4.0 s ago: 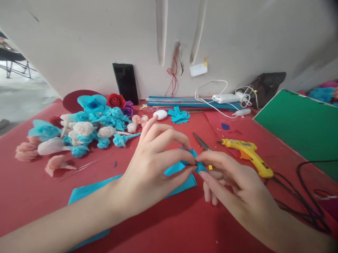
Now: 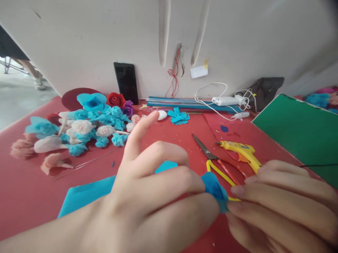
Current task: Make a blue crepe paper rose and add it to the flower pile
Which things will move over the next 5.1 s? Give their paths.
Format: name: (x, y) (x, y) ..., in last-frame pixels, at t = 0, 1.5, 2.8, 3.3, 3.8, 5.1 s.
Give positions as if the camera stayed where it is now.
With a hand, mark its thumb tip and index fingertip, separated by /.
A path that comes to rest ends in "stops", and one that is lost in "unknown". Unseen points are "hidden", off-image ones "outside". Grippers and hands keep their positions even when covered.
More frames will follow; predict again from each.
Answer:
blue crepe paper rose: (214, 190) (215, 183) (236, 208) (227, 194) (223, 193) (200, 190)
left hand: (197, 184)/(209, 212) (201, 182)/(204, 194) unknown

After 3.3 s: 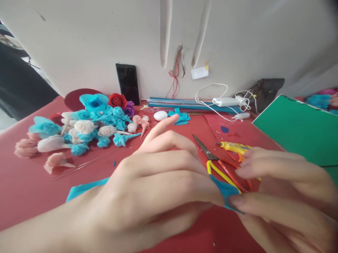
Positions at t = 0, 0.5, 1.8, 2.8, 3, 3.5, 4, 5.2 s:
blue crepe paper rose: (226, 192) (222, 190) (200, 188) (197, 212) (197, 213) (189, 219) (189, 222) (186, 236)
left hand: (200, 191)/(214, 199) (198, 177)/(206, 201) (193, 177)/(202, 181) (191, 202)/(183, 221) (193, 200)/(183, 222) (192, 206)/(180, 217) (186, 206)/(178, 221) (188, 223)/(189, 229)
right hand: (220, 191)/(222, 201) (221, 186)/(236, 168) (198, 191)/(210, 210) (194, 210)/(203, 237) (194, 211)/(202, 235) (190, 217)/(196, 242) (190, 220)/(213, 239) (197, 240)/outside

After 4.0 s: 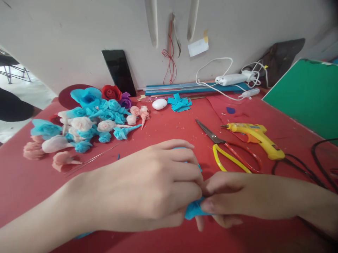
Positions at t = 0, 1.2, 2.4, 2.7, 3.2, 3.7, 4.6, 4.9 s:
blue crepe paper rose: (195, 209) (193, 222) (202, 169) (217, 171) (219, 164) (214, 184) (209, 189) (215, 171)
left hand: (190, 194)/(183, 209) (193, 210)/(195, 216) (198, 151)/(194, 161) (208, 157)/(202, 167) (206, 153)/(204, 157) (197, 146)/(212, 141) (200, 160)/(217, 155) (200, 155)/(216, 150)
right hand: (196, 206)/(222, 223) (204, 225)/(211, 237) (199, 185)/(195, 186) (201, 173)/(214, 186) (199, 170)/(210, 182) (201, 184)/(215, 197) (202, 187)/(215, 197) (201, 179)/(211, 188)

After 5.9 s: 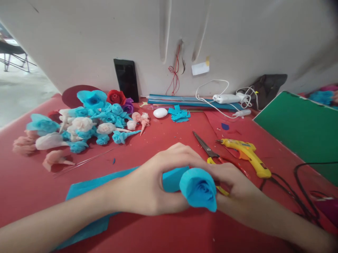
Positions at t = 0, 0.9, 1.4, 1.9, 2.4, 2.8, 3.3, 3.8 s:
blue crepe paper rose: (199, 188) (178, 168) (207, 215) (212, 209) (215, 162) (216, 140) (182, 164) (182, 165)
left hand: (197, 200)/(217, 183) (200, 183)/(190, 165) (208, 195)/(206, 187) (207, 190)/(211, 185) (172, 151)/(164, 153) (157, 155)/(155, 162) (86, 235)/(91, 241) (82, 228)/(88, 237)
right hand: (199, 190)/(210, 201) (198, 171)/(190, 176) (196, 182)/(188, 186) (193, 185)/(191, 187) (201, 159)/(195, 158) (203, 154)/(201, 158) (181, 177)/(180, 185) (181, 179)/(179, 185)

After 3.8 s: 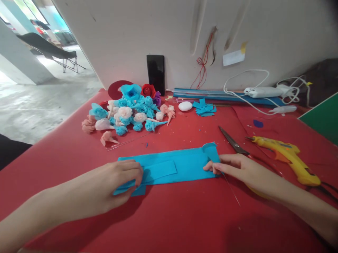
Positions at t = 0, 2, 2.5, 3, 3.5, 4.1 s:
blue crepe paper rose: (211, 153) (213, 151) (286, 141) (296, 159) (315, 174) (256, 181)
blue crepe paper petal: (128, 186) (145, 176) (225, 107) (277, 125) (259, 127) (250, 131)
left hand: (132, 186)/(136, 193) (147, 167)/(132, 171) (223, 95)/(212, 99) (252, 117)/(234, 121) (238, 134)/(251, 120) (254, 139)/(260, 136)
right hand: (211, 165)/(205, 171) (212, 160)/(209, 171) (248, 149)/(244, 155) (248, 163)/(242, 171) (305, 154)/(272, 153) (251, 166)/(233, 168)

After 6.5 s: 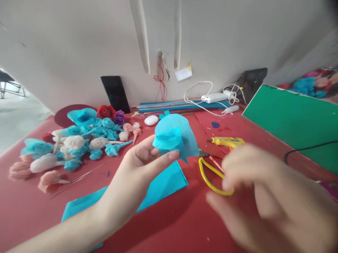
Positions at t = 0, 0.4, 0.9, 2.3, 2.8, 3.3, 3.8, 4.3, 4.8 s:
blue crepe paper rose: (169, 141) (179, 153) (183, 154) (177, 150) (176, 152) (178, 147) (176, 168) (176, 166) (175, 169)
blue crepe paper petal: (178, 129) (182, 135) (182, 136) (184, 139) (185, 142) (190, 142) (191, 162) (191, 157) (190, 157)
left hand: (181, 153)/(175, 163) (188, 165)/(191, 149) (187, 168)/(188, 160) (185, 162)/(186, 163) (189, 168)/(196, 164) (180, 171)/(190, 154) (186, 192)/(191, 183) (173, 190)/(202, 186) (186, 185)/(191, 191)

